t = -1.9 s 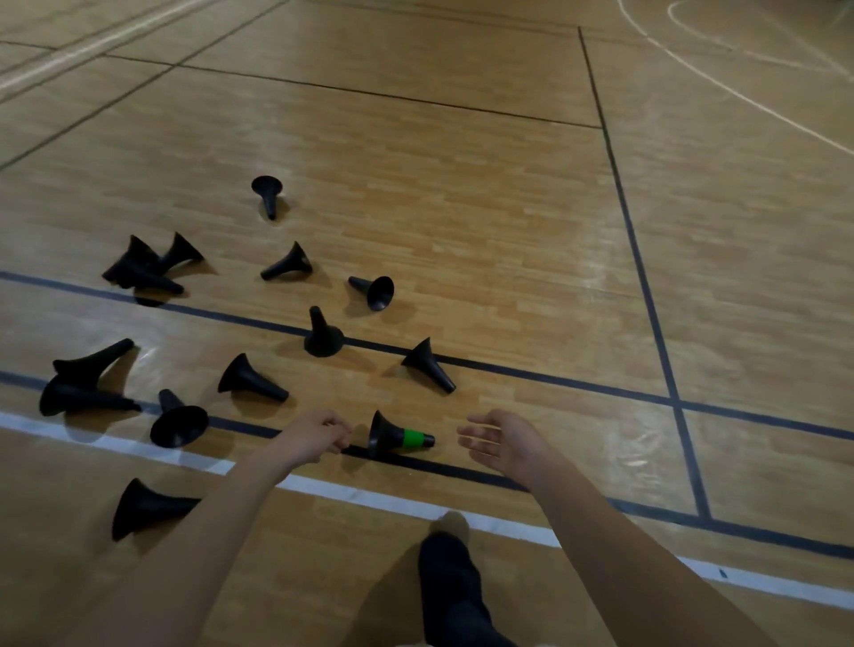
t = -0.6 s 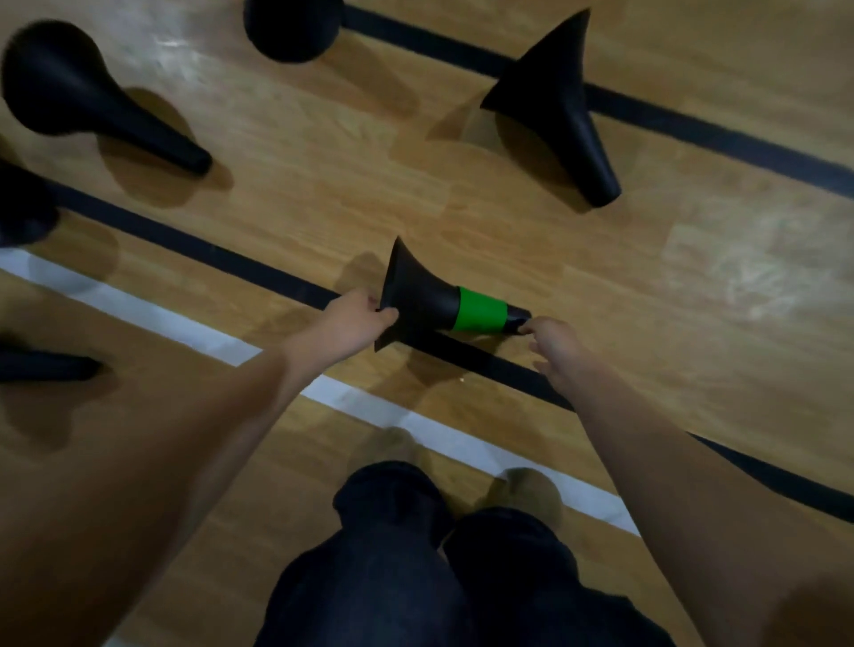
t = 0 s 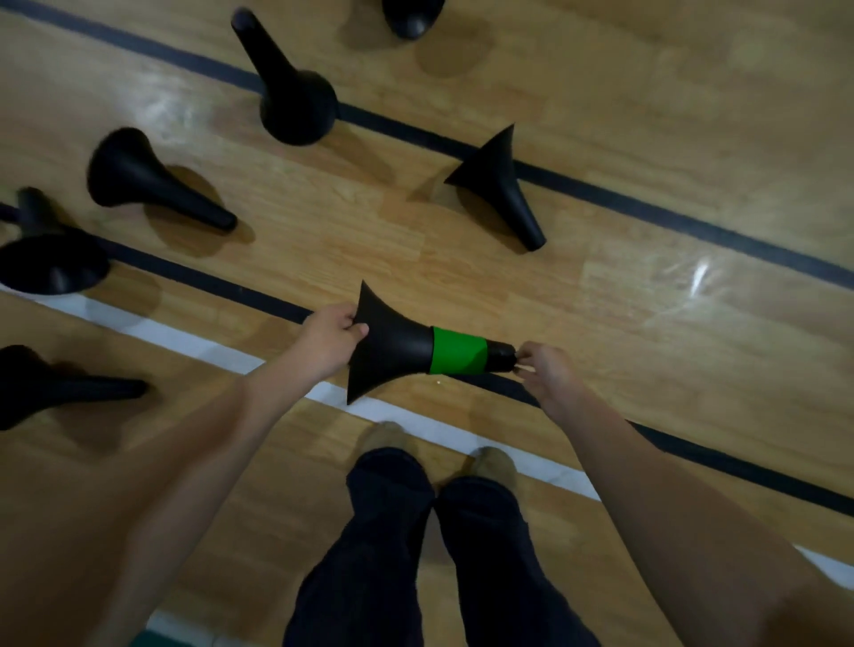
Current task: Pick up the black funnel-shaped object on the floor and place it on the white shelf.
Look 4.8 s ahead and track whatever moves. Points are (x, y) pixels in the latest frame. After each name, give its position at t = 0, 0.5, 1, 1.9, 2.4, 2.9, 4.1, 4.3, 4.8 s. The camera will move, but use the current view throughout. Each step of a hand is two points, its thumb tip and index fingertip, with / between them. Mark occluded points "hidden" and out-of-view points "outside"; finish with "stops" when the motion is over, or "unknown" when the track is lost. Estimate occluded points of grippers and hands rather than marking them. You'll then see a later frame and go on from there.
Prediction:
black funnel-shaped cone with green band: (416, 348) (283, 145) hidden hidden hidden hidden hidden hidden hidden
right hand: (516, 354)/(513, 354) (797, 108)/(734, 116) unknown

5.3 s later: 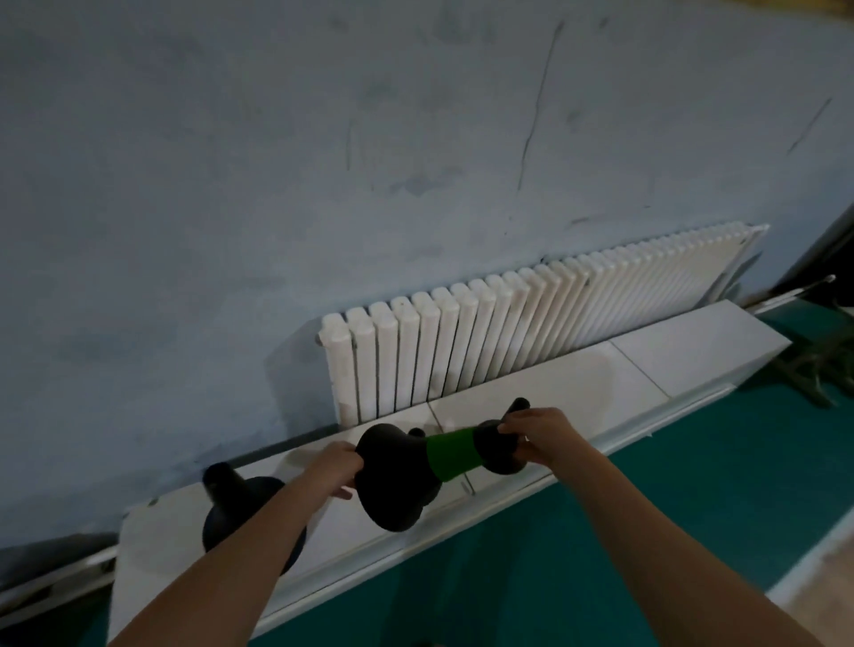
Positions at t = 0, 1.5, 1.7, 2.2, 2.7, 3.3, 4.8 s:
black funnel-shaped cone with green band: (420, 466) (421, 443) (421, 443) hidden hidden hidden hidden
left hand: (359, 467)/(368, 463) (487, 371)/(494, 377) (532, 398)/(538, 409) outside outside outside outside
right hand: (496, 428)/(500, 424) (538, 390)/(531, 389) (595, 452)/(589, 448) outside unknown

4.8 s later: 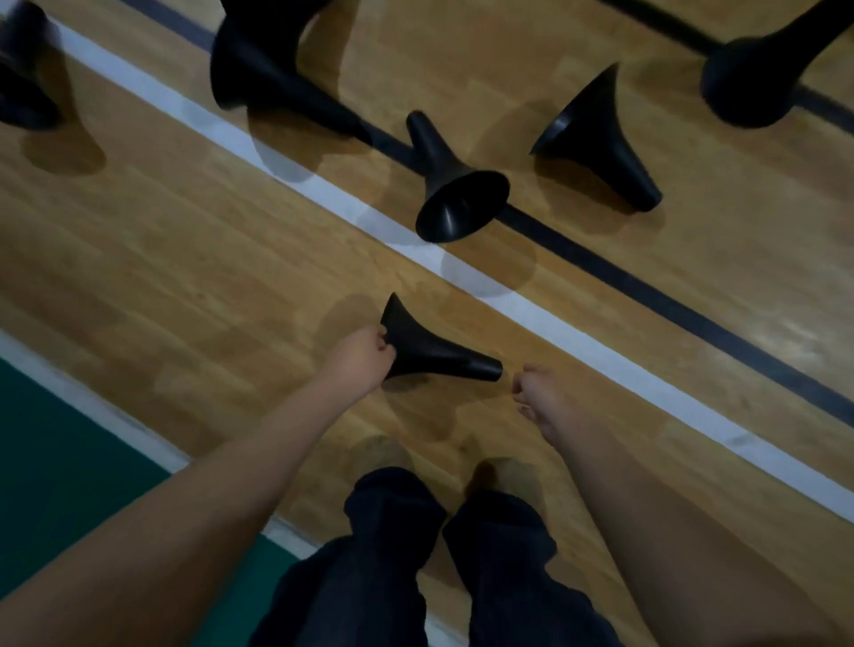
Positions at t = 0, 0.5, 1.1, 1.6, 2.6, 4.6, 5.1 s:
black funnel-shaped cone: (427, 350) (418, 345) (368, 279) hidden hidden hidden hidden
left hand: (391, 342)/(383, 328) (376, 324)/(372, 317) outside/(57, 137) unknown
right hand: (512, 385)/(519, 369) (484, 369)/(492, 361) (626, 352)/(620, 331) unknown

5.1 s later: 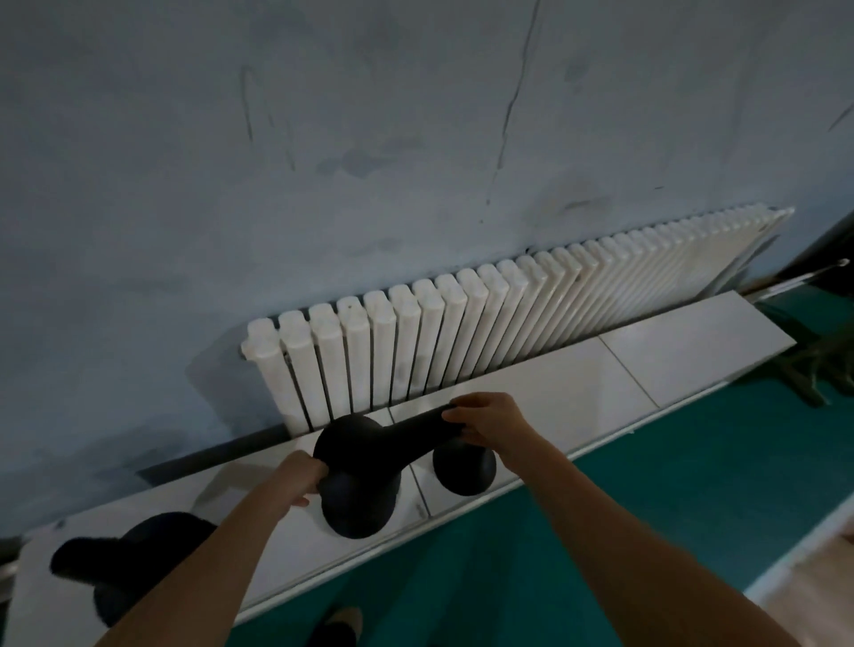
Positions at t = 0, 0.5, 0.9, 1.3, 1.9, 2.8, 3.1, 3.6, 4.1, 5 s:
black funnel-shaped cone: (380, 450) (357, 491) (357, 491) (357, 491) hidden hidden hidden hidden hidden hidden
left hand: (322, 474)/(322, 478) (310, 475)/(302, 470) (365, 405)/(371, 412) (522, 473)/(529, 481) outside unknown
right hand: (443, 414)/(448, 406) (397, 426)/(391, 427) (470, 428)/(460, 435) (686, 628)/(659, 613) unknown

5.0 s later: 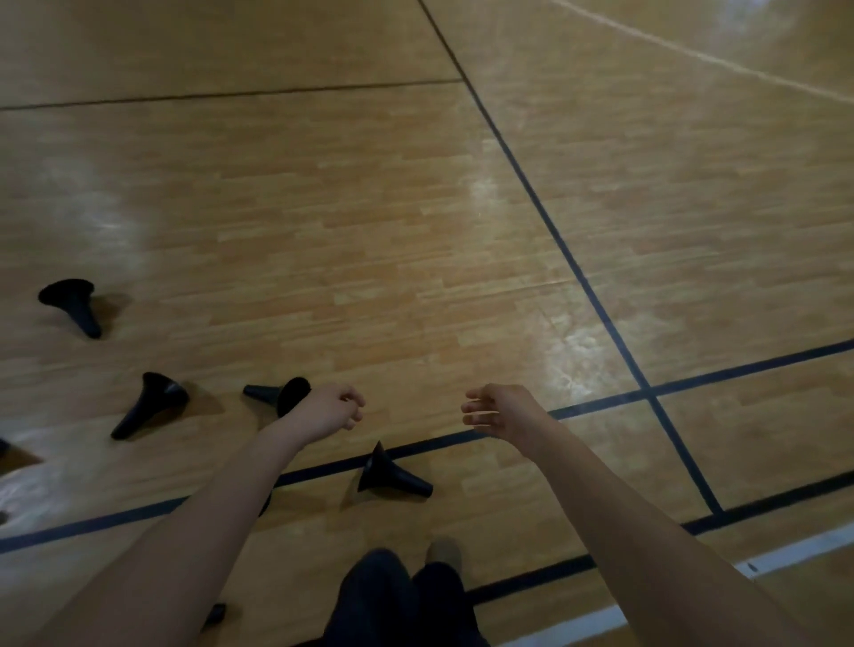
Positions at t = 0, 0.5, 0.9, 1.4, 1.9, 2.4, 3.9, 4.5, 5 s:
black funnel-shaped cone: (390, 475) (390, 475) (390, 476) (393, 479) (382, 450) (358, 363) outside outside outside
left hand: (355, 396)/(366, 406) (349, 440)/(357, 445) (364, 471)/(367, 470) (377, 460)/(374, 454) (359, 412)/(357, 412) (309, 326)/(313, 324) outside unknown
right hand: (481, 391)/(466, 397) (432, 444)/(431, 447) (419, 492)/(428, 487) (423, 488)/(425, 483) (440, 444)/(441, 439) (433, 353)/(434, 352) outside outside unknown

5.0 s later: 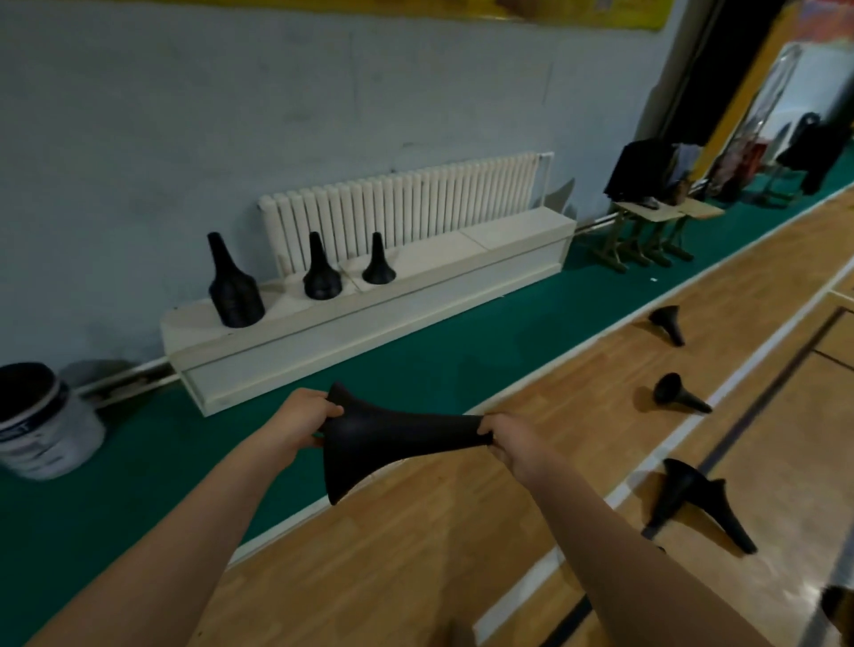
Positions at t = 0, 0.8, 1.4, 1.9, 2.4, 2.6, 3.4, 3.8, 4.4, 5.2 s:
black funnel-shaped cone: (387, 439) (362, 348) (322, 296) (330, 268) (336, 238) (329, 225) (320, 208) (321, 217) (314, 242) (314, 242)
left hand: (338, 412)/(348, 411) (326, 319)/(329, 313) (283, 264)/(287, 262) (298, 235)/(301, 237) (310, 207)/(312, 205) (302, 194)/(304, 195) (294, 190)/(296, 193) (301, 200)/(302, 204) (299, 218)/(300, 221) (305, 174)/(310, 176)
right hand: (480, 430)/(481, 424) (445, 312)/(441, 317) (387, 264)/(386, 266) (385, 235)/(384, 237) (385, 208)/(384, 209) (374, 194)/(371, 197) (353, 167)/(352, 169) (349, 169)/(349, 174) (328, 183)/(324, 187) (339, 161)/(334, 166)

